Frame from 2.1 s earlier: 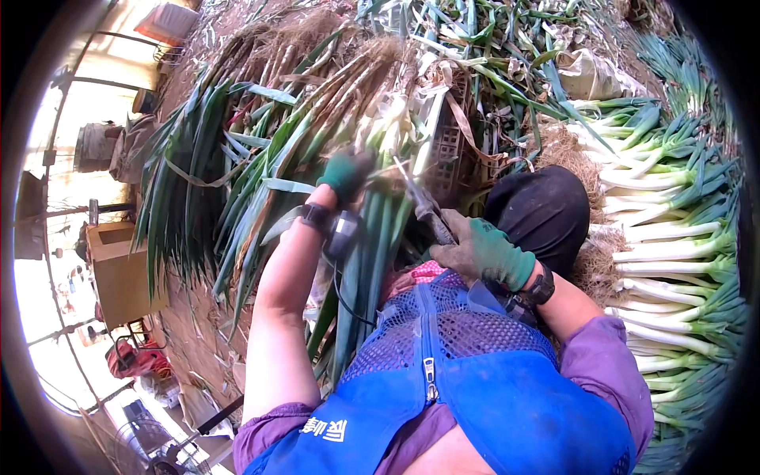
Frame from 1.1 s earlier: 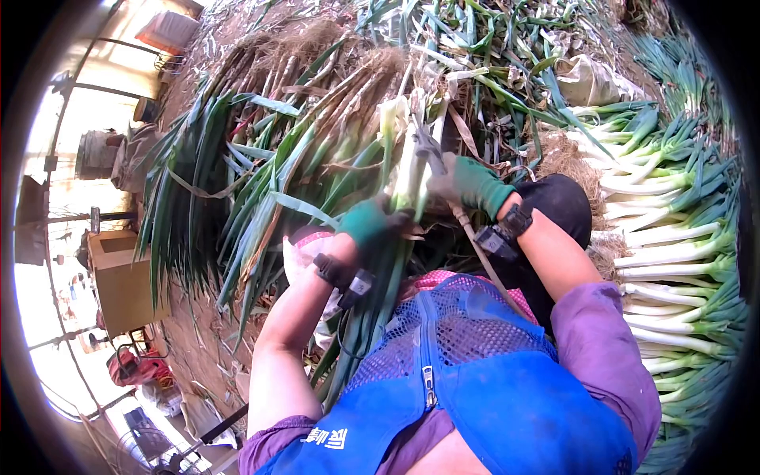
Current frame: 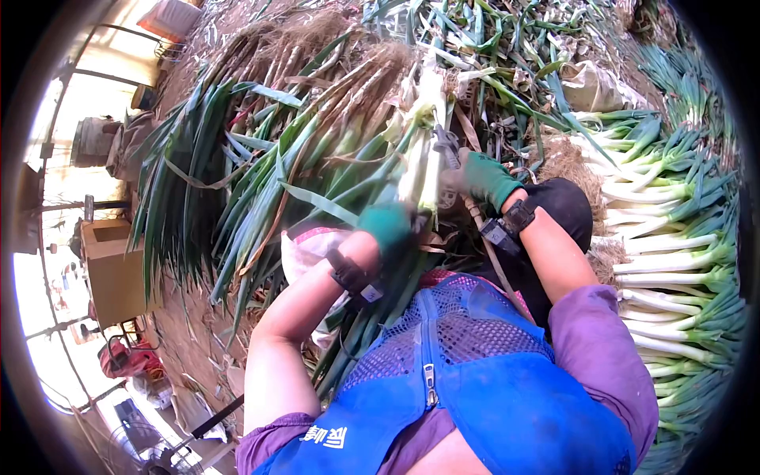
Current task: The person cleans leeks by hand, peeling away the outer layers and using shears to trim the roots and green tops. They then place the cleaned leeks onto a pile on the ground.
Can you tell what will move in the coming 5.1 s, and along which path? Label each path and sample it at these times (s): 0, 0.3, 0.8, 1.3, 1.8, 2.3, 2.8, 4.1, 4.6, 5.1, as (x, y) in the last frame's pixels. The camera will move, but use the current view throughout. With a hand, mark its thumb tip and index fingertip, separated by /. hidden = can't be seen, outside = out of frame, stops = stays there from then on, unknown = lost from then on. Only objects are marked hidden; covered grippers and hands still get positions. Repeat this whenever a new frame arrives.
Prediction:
metal air nozzle tool with hose: (445, 145) (431, 165) (432, 161) (438, 176) (427, 200) (424, 173) (424, 182) (448, 122) (433, 149) (436, 152)
leek with a bent green leaf: hidden hidden (310, 129) (355, 135) (374, 151) (380, 151) (381, 152) (396, 164) (406, 167) (406, 167)
left hand: (427, 217)/(413, 220) (342, 138)/(334, 140) (302, 156)/(292, 154) (365, 146)/(327, 147) (372, 169)/(363, 167) (380, 168)/(369, 165) (381, 183)/(370, 173) (400, 197)/(379, 193) (373, 145)/(372, 158) (302, 158)/(297, 151)
right hand: (445, 173)/(463, 167) (438, 198)/(455, 186) (436, 196)/(452, 179) (438, 207)/(439, 205) (439, 243)/(444, 227) (427, 208)/(432, 191) (430, 223)/(439, 218) (446, 140)/(444, 141) (434, 175)/(452, 166) (436, 184)/(455, 172)

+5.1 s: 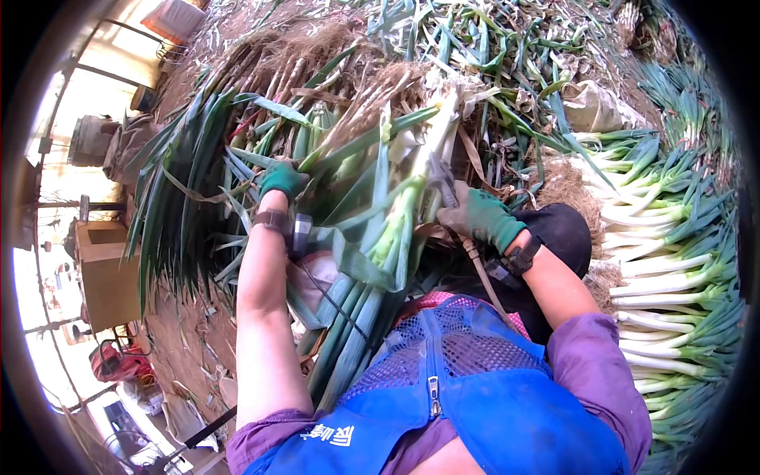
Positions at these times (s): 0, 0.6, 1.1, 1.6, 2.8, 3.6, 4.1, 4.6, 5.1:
metal air nozzle tool with hose: (442, 178) (437, 237) (438, 176) (451, 160) (434, 166) (437, 198) (432, 241) (433, 215) (427, 162)
small bunch of leeks: (313, 159) (380, 170) (386, 179) (389, 192) (330, 185) (307, 162) (346, 178) (368, 180) (374, 182)
left hand: (305, 177)/(299, 170) (387, 182)/(381, 182) (385, 202)/(383, 198) (380, 231)/(372, 227) (323, 184)/(325, 182) (311, 171)/(298, 171) (355, 199)/(333, 193) (366, 196)/(358, 191) (373, 203)/(359, 198)
right hand: (441, 211)/(460, 198) (445, 277)/(449, 265) (439, 207)/(443, 202) (447, 178)/(443, 178) (434, 197)/(451, 184) (433, 221)/(440, 224) (444, 283)/(442, 273) (436, 254)/(445, 244) (425, 188)/(434, 194)

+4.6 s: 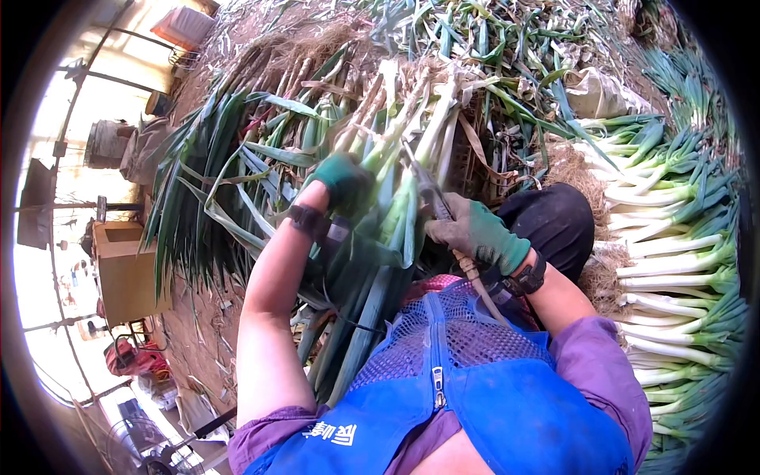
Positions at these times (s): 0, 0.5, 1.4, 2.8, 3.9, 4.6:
metal air nozzle tool with hose: (427, 190) (423, 144) (436, 113) (426, 189) (414, 213) (413, 204)
small bunch of leeks: (370, 164) (375, 164) (375, 182) (358, 174) (374, 167) (373, 169)
left hand: (368, 179)/(362, 175) (373, 183)/(361, 180) (363, 202)/(358, 203) (344, 135)/(326, 141) (364, 160)/(357, 167) (364, 159)/(352, 166)
right hand: (431, 226)/(441, 219) (421, 168)/(432, 174) (438, 140)/(437, 140) (437, 223)/(431, 217) (429, 255)/(435, 240) (422, 243)/(434, 233)

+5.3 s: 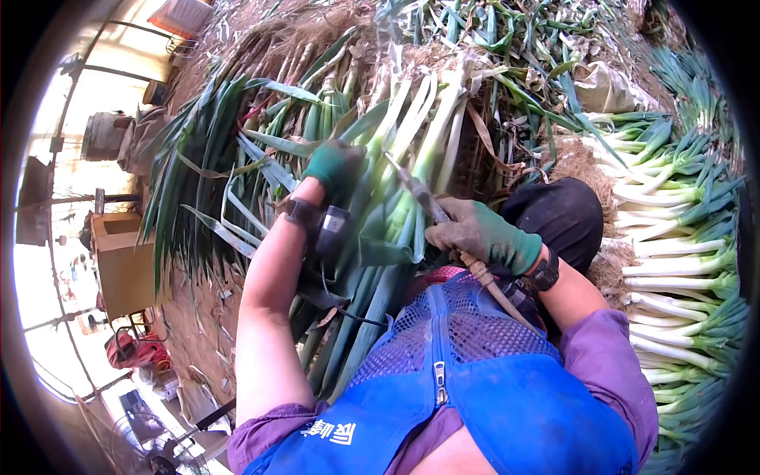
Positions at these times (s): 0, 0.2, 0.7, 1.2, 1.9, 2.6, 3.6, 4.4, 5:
metal air nozzle tool with hose: (422, 195) (419, 209) (421, 139) (417, 107) (480, 168) hidden hidden hidden hidden
small bunch of leeks: (374, 160) (369, 157) (373, 152) (381, 149) (387, 150) (369, 147) (320, 201) (325, 248) (298, 217)
strip of outer leek skin: hidden hidden hidden hidden hidden hidden (574, 29) (526, 60) (545, 231)
left hand: (359, 148)/(354, 158) (355, 147)/(351, 158) (358, 148)/(348, 144) (386, 158)/(365, 162) (392, 154)/(371, 145) (380, 180)/(367, 159) (348, 220)/(353, 188) (328, 279)/(343, 261) (317, 218)/(325, 215)
right hand: (433, 237)/(445, 241) (435, 255)/(444, 248) (424, 167)/(430, 168) (418, 126)/(418, 129) (446, 124)/(453, 119) (399, 116)/(381, 110) (545, 120)/(522, 92) (552, 29)/(546, 26) (549, 256)/(553, 239)

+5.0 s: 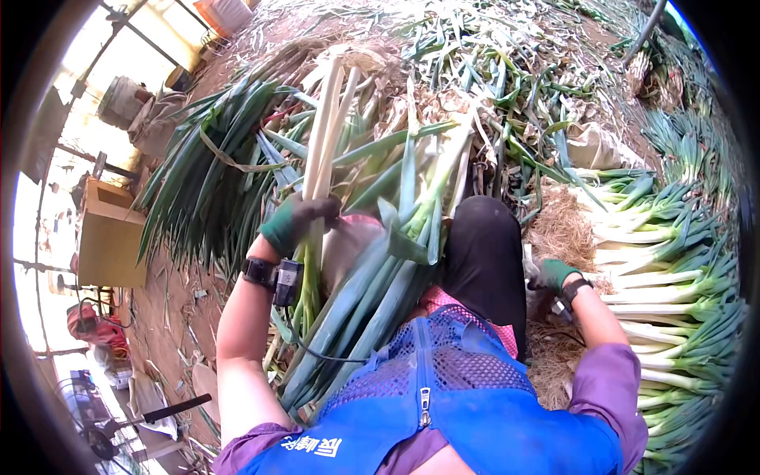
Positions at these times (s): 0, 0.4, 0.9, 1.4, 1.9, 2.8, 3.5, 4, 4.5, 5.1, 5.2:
leek with a bent green leaf: (427, 204) (427, 204) (424, 180) hidden hidden hidden hidden hidden hidden hidden hidden
small bunch of leeks: (315, 199) (320, 201) (302, 181) (344, 194) (381, 213) (387, 230) (374, 248) (388, 265) (246, 228) (105, 283) (110, 265)
strip of outer leek skin: (528, 264) (527, 37) hidden hidden hidden hidden hidden hidden hidden hidden hidden
left hand: (333, 203)/(339, 205) (341, 200)/(344, 202) (321, 180)/(320, 190) (331, 169)/(346, 135) (415, 230)/(408, 205) (402, 252)/(393, 224) (385, 274)/(387, 240) (395, 285)/(383, 243) (258, 220)/(251, 197) (46, 144)/(70, 123) unknown
right hand: (531, 286)/(535, 273) (519, 67)/(519, 59) (433, 157)/(432, 153) (340, 202)/(340, 198) (429, 125)/(435, 92) (466, 91)/(473, 85) (469, 158)/(459, 123) (452, 144)/(461, 120) (471, 244)/(463, 228) (240, 333)/(197, 301) (199, 332)/(163, 286)

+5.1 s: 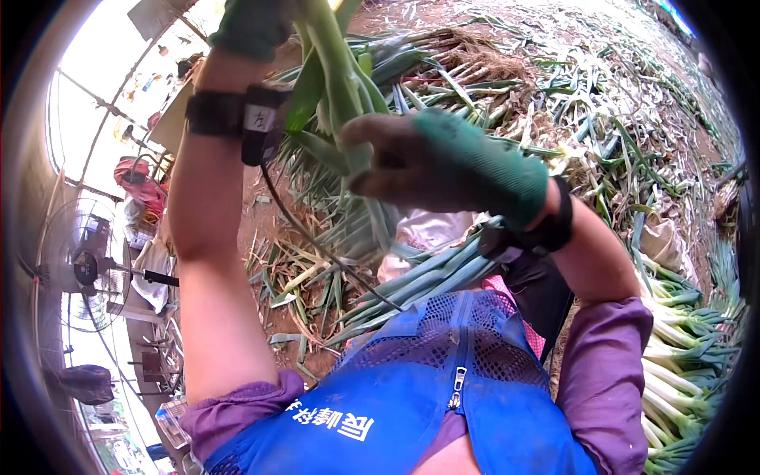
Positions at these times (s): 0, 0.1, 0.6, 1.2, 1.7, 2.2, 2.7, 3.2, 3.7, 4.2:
small bunch of leeks: (327, 47) (345, 41) (359, 38) (604, 163) (731, 277) outside outside outside stops
left hand: outside outside outside (505, 163)/(526, 131) unknown
right hand: (374, 171)/(356, 128) (326, 160)/(326, 107) (381, 291)/(386, 285) (569, 184)/(576, 165) (692, 323)/(708, 321) (581, 472)/outside (600, 463)/outside (613, 474)/outside unknown

